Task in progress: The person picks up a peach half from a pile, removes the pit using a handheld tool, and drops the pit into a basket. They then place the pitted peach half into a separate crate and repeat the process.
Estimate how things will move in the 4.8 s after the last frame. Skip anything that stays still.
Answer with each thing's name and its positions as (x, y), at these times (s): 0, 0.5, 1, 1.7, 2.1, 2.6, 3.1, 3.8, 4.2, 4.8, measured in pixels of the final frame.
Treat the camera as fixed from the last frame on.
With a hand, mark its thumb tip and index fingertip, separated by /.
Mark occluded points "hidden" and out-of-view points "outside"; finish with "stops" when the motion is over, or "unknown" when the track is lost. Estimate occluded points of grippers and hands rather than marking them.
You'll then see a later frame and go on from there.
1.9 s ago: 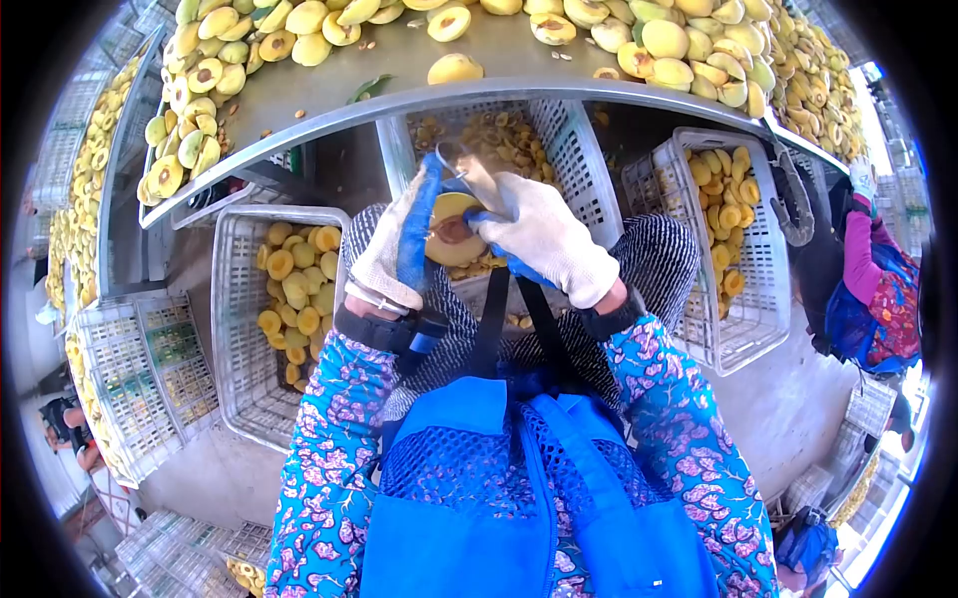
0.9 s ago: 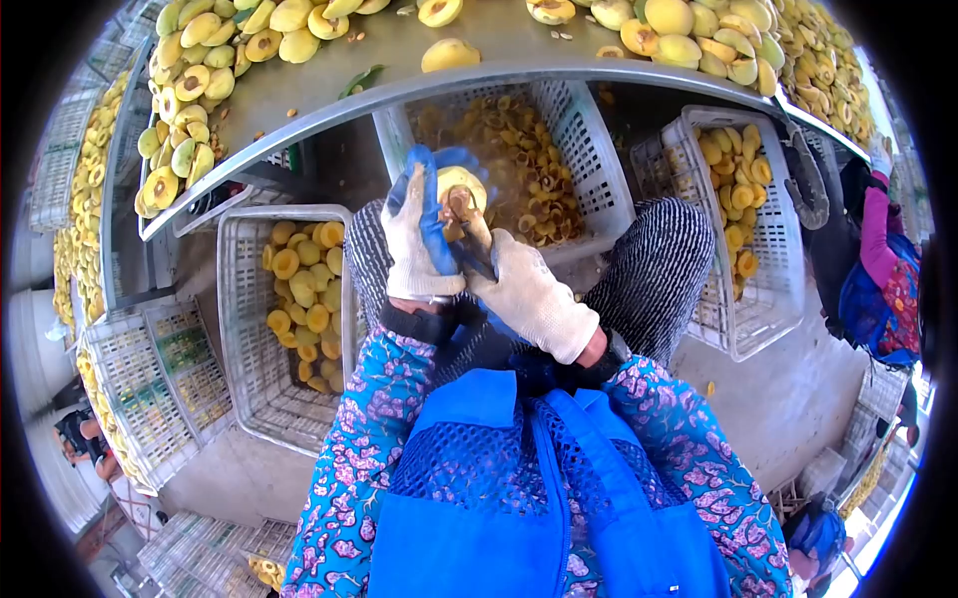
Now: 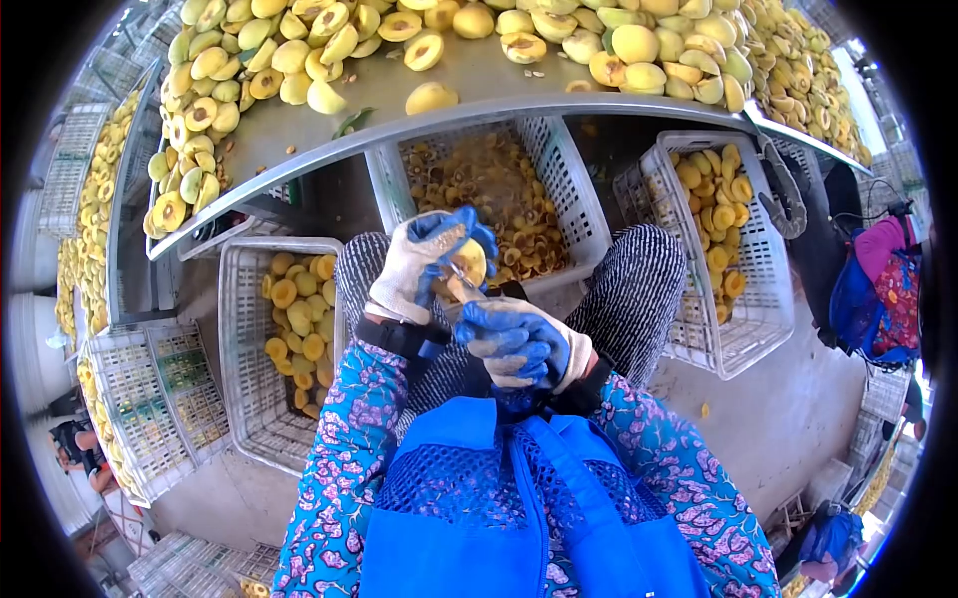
pitting tool with wooden handle: (464, 289) (497, 232) (525, 239) (518, 162) (600, 169) (659, 194) (652, 194) (624, 195) (594, 218) (513, 260)
yellow peach half: (465, 263) (252, 259) hidden hidden hidden hidden hidden hidden hidden hidden
yellow peach half: (431, 100) (431, 100) (441, 104) (486, 127) (492, 202) (492, 202) (509, 205) (562, 218) (558, 225) (454, 233)
left hand: (466, 216)/(476, 227) (209, 234)/(234, 216) (460, 90)/(418, 84) (397, 81)/(396, 76) (487, 101)/(483, 97) (488, 185)/(473, 183) (505, 207)/(488, 190) (549, 183)/(562, 178) (527, 218)/(533, 184) (398, 205)/(443, 190)
right hand: (482, 305)/(467, 330) (493, 254)/(478, 273) (522, 253)/(535, 255) (501, 183)/(504, 194) (583, 177)/(567, 181) (645, 200)/(625, 200) (629, 202)/(623, 193) (614, 210)/(596, 217) (587, 226)/(564, 238) (505, 296)/(530, 276)

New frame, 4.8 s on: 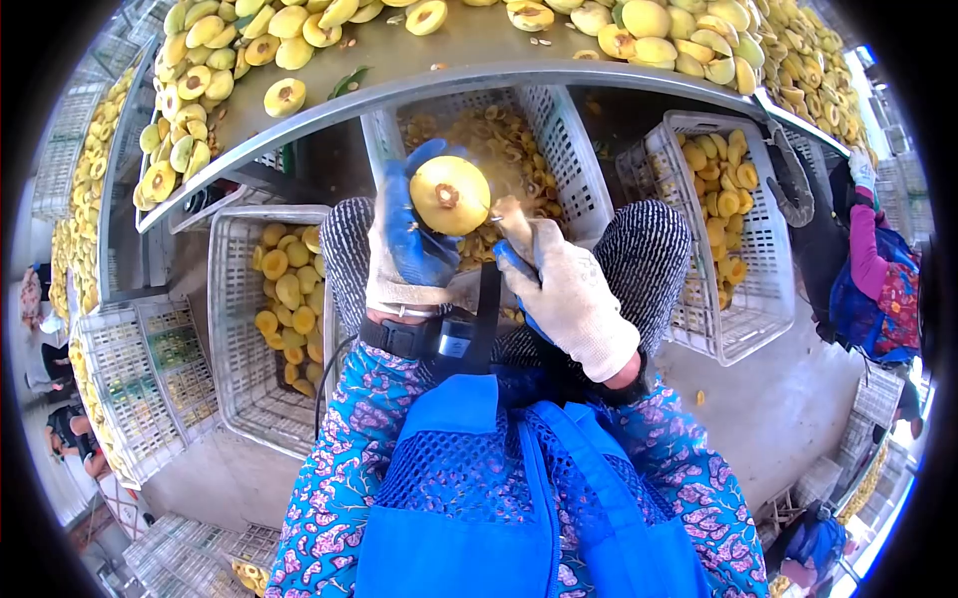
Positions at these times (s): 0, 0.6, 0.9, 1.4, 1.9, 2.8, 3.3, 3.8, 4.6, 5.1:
pitting tool with wooden handle: (513, 224) (471, 242) (473, 258) (468, 263) (474, 275) (476, 233) (494, 214) (489, 187) (454, 207) (445, 243)
yellow peach half: (451, 194) (452, 209) (472, 225) (466, 235) (472, 242) (395, 187) hidden hidden hidden hidden
yellow peach half: (284, 97) (284, 97) (284, 97) (284, 97) (284, 97) (284, 97) (284, 97) (289, 103) (416, 179) (433, 207)
left hand: (391, 162)/(440, 148) (403, 167)/(440, 162) (454, 173)/(464, 187) (457, 182)/(468, 195) (473, 199)/(477, 205) (342, 142)/(386, 137) (221, 166)/(208, 163) (294, 113)/(275, 93) (443, 180)/(414, 155) (393, 171)/(420, 177)
right hand: (504, 261)/(531, 242) (474, 282)/(501, 266) (478, 296)/(499, 287) (479, 300)/(494, 293) (462, 306)/(465, 315) (495, 257)/(467, 294) (488, 238)/(504, 247) (487, 216)/(493, 220) (447, 246)/(475, 234) (448, 284)/(465, 270)

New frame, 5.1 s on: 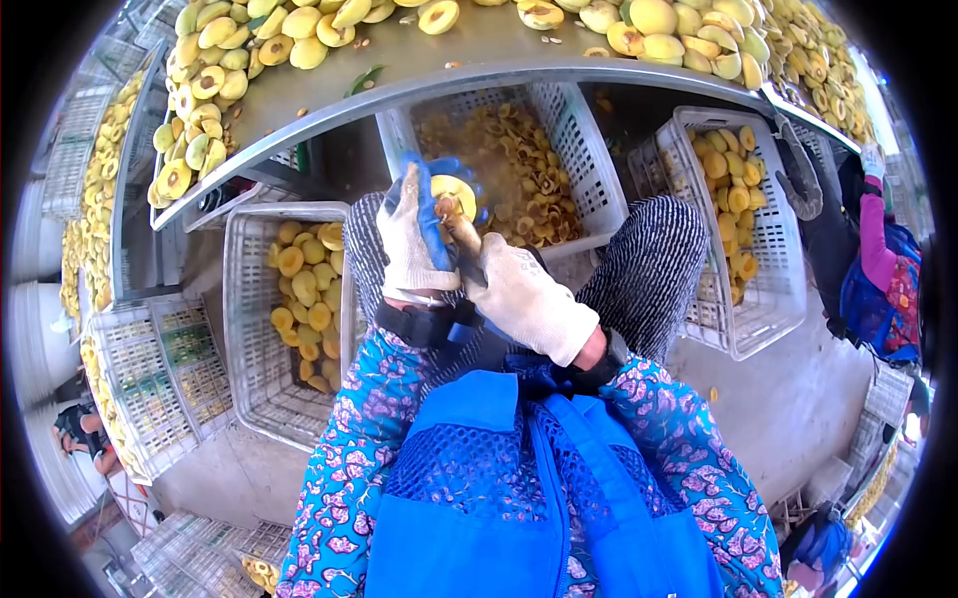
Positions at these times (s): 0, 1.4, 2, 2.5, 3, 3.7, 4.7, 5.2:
pitting tool with wooden handle: (464, 235) (461, 239) (519, 183) (560, 151) (592, 132) (494, 220) (509, 212) (548, 185)
yellow peach half: (452, 200) (465, 201) (263, 263) hidden hidden hidden hidden hidden
yellow peach half: (439, 16) (439, 16) (439, 16) (453, 15) (484, 58) (453, 196) (405, 178) hidden
left hand: (413, 165)/(439, 171) (451, 145)/(467, 160) (231, 203)/(227, 198) (460, 18)/(427, 13) (481, 59)/(470, 54) (394, 153)/(453, 150) (355, 132)/(405, 135) (395, 36)/(378, 20)
right hand: (467, 275)/(483, 262) (488, 257)/(474, 289) (512, 200)/(502, 217) (551, 169)/(541, 173) (576, 140)/(560, 150) (484, 255)/(506, 246) (533, 239)/(516, 273) (539, 208)/(535, 214)

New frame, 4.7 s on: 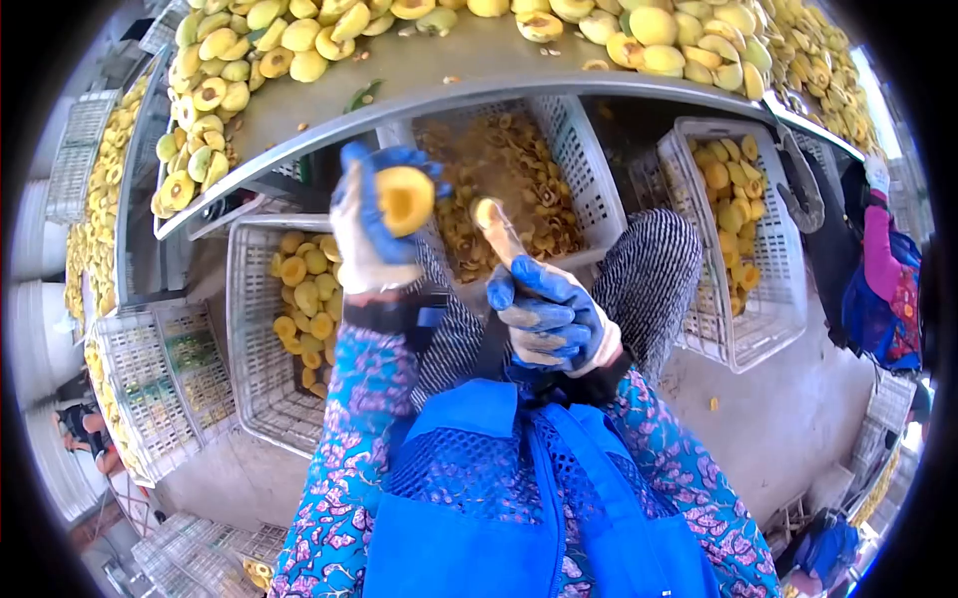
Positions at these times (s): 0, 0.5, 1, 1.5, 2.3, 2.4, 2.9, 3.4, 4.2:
pitting tool with wooden handle: (501, 238) (545, 204) (598, 187) (564, 194) (479, 223) (476, 226) (479, 241) (476, 260) (488, 260)
yellow peach half: (539, 27) (539, 27) (555, 30) (443, 120) (451, 193) (458, 192) (467, 209) (477, 229) (492, 225)
left hand: (350, 155)/(401, 157) (389, 56)/(373, 39) (563, 39)/(542, 24) (407, 92)/(452, 88) (407, 157)/(447, 148) (416, 155)/(457, 157) (431, 167)/(463, 174) (466, 170)/(481, 198) (487, 163)/(509, 199)
right hand: (526, 263)/(508, 299) (536, 228)/(531, 233) (586, 196)/(569, 199) (547, 216)/(542, 220) (474, 261)/(495, 247) (474, 268)/(495, 253) (481, 277)/(480, 271) (462, 291)/(460, 308) (484, 284)/(485, 291)

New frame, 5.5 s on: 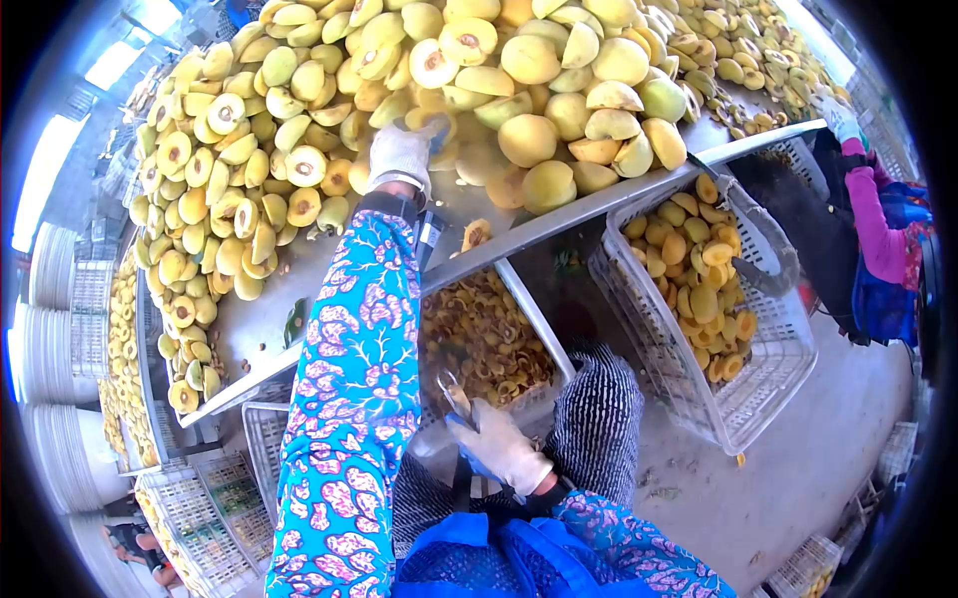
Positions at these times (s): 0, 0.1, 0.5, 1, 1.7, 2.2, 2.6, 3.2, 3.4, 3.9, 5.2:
pitting tool with wooden handle: (458, 401) (458, 402) (454, 403) (384, 459) (396, 457) (402, 456) (409, 460) (375, 488) (423, 441) (462, 397) (406, 468)
yellow peach half: (427, 126) (422, 136) (309, 343) (342, 459) (367, 445) (380, 439) (391, 442) (377, 433) (299, 446) hidden hidden
yellow peach half: hidden hidden (427, 189) (427, 189) (427, 189) (427, 189) (427, 189) (427, 189) (427, 189) (427, 189) (366, 442)
left hand: (443, 123)/(417, 128) (441, 141)/(423, 134) (277, 330)/(317, 319) (322, 449)/(336, 425) (326, 427)/(350, 410) (349, 417)/(365, 408) (360, 418)/(376, 411) (333, 404)/(366, 402) (254, 430)/(282, 415) (322, 285)/(307, 256) (313, 434)/(351, 413)
right hand: (451, 424)/(467, 420) (450, 426)/(464, 423) (441, 429)/(450, 431) (383, 489)/(406, 474) (394, 486)/(416, 473) (402, 483)/(420, 470) (408, 485)/(426, 476) (399, 497)/(386, 522) (419, 458)/(417, 470) (453, 426)/(466, 423) (395, 493)/(416, 483)

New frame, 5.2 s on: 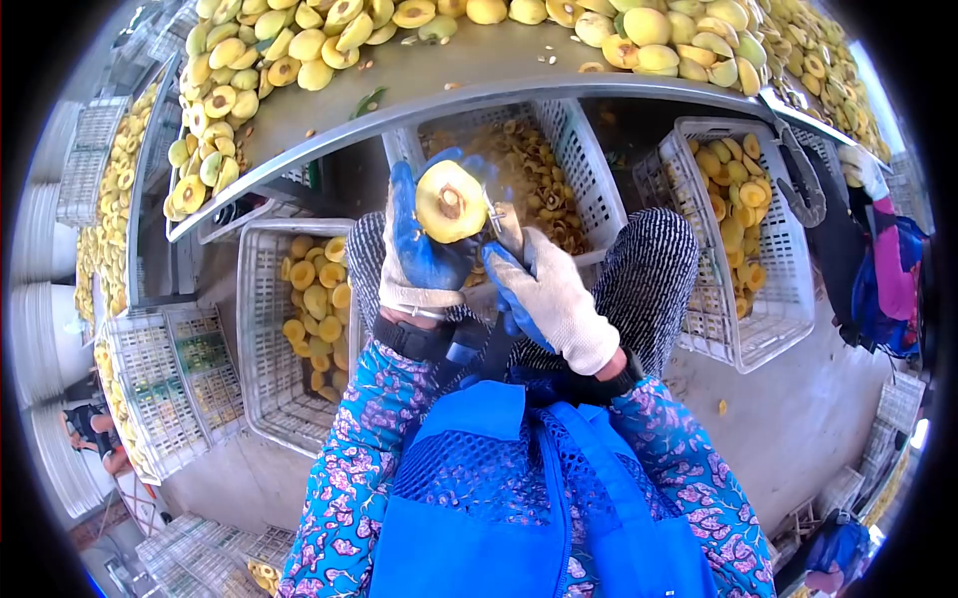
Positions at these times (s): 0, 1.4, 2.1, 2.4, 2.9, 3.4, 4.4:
pitting tool with wooden handle: (506, 226) (492, 284) (491, 233) (517, 225) (529, 229) (541, 232) (482, 219)
yellow peach half: (451, 202) (487, 251) (484, 196) (283, 218) hidden hidden hidden
yellow peach half: hidden hidden hidden hidden (678, 54) (572, 30) (456, 177)
left hand: (398, 170)/(455, 155) (490, 197)/(505, 214) (461, 146)/(471, 154) (262, 184)/(260, 174) (694, 75)/(676, 39) (559, 1)/(571, 13) (427, 139)/(456, 146)
right hand: (487, 251)/(502, 256) (491, 311)/(485, 330) (507, 256)/(491, 279) (515, 247)/(525, 245) (534, 266)/(532, 271) (536, 252)/(548, 252) (476, 258)/(496, 246)

